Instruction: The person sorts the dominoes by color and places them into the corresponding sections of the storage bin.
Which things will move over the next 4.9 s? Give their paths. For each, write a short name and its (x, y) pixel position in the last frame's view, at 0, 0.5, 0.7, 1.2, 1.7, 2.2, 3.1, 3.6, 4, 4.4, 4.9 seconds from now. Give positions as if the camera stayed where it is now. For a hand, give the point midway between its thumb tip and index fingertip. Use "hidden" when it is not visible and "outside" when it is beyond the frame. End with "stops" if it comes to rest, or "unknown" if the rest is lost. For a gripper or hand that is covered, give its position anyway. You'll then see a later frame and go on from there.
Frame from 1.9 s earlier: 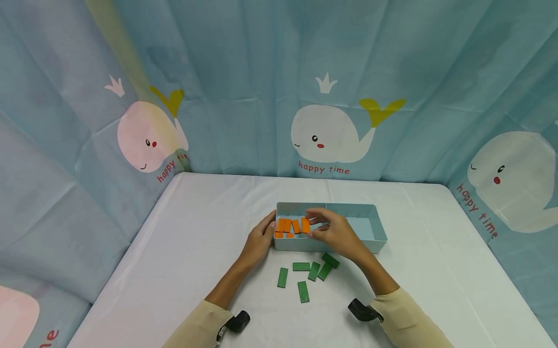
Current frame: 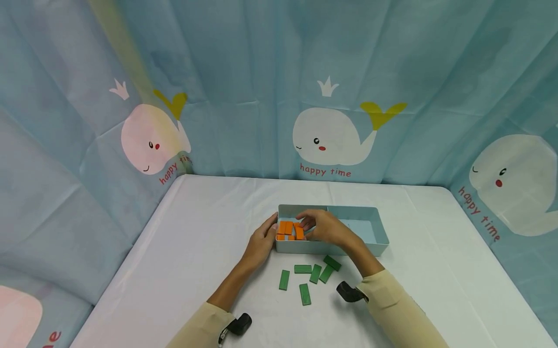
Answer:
right hand: (295, 230) (295, 229) (296, 228) (302, 228) (312, 232) (319, 241) (327, 261) (325, 266) (327, 268) stops

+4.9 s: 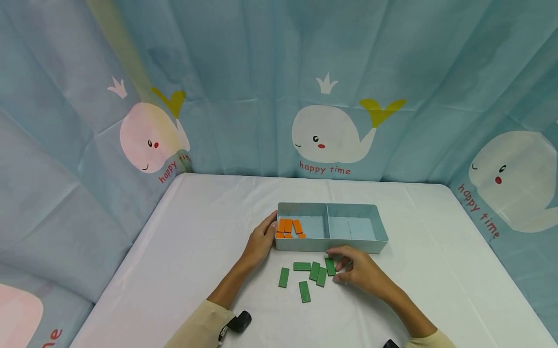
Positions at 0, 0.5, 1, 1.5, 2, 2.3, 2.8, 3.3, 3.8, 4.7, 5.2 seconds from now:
green domino: (330, 267) (331, 270) (332, 269) (332, 263) (337, 255) (340, 246) (345, 235) (345, 226) (343, 224) (336, 222) (333, 223)
right hand: (325, 269) (325, 273) (326, 270) (327, 266) (331, 256) (336, 247) (342, 235) (342, 226) (341, 222) (332, 221) (329, 220)

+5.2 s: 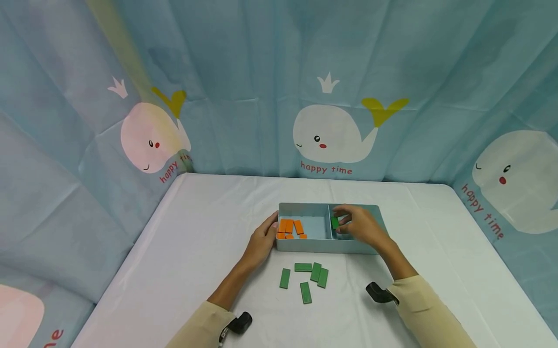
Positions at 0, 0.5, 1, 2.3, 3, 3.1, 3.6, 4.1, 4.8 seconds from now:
right hand: (330, 221) (330, 220) (334, 219) (332, 246) (321, 267) (320, 269) (316, 275) stops

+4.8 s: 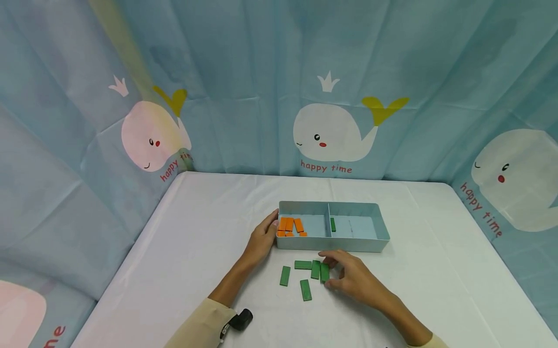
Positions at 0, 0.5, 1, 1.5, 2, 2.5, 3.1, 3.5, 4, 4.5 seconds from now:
green domino: (324, 273) (330, 265) (339, 251) (346, 242) (349, 232) (352, 225) (348, 221) (345, 220) stops
right hand: (317, 273) (324, 266) (334, 252) (341, 242) (345, 233) (348, 225) (345, 219) (342, 218) (341, 218) (336, 219)

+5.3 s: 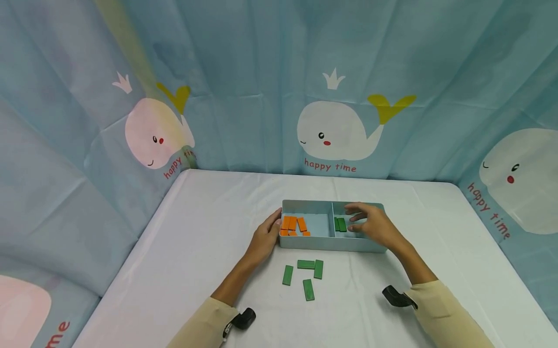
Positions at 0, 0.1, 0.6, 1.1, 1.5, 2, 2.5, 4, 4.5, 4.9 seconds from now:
right hand: (342, 219) (343, 218) (345, 221) (346, 223) (346, 230) (337, 245) (326, 256) (311, 270) (312, 270) (319, 265)

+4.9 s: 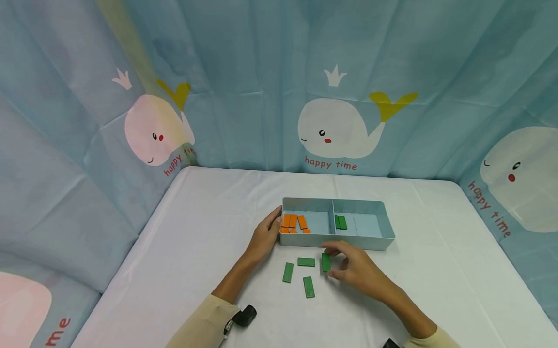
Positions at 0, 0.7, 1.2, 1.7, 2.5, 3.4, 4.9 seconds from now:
green domino: (325, 262) (338, 252) (347, 242) (353, 234) (359, 221) (354, 216) (352, 223)
right hand: (320, 263) (334, 252) (343, 242) (350, 233) (356, 220) (351, 214) (351, 213)

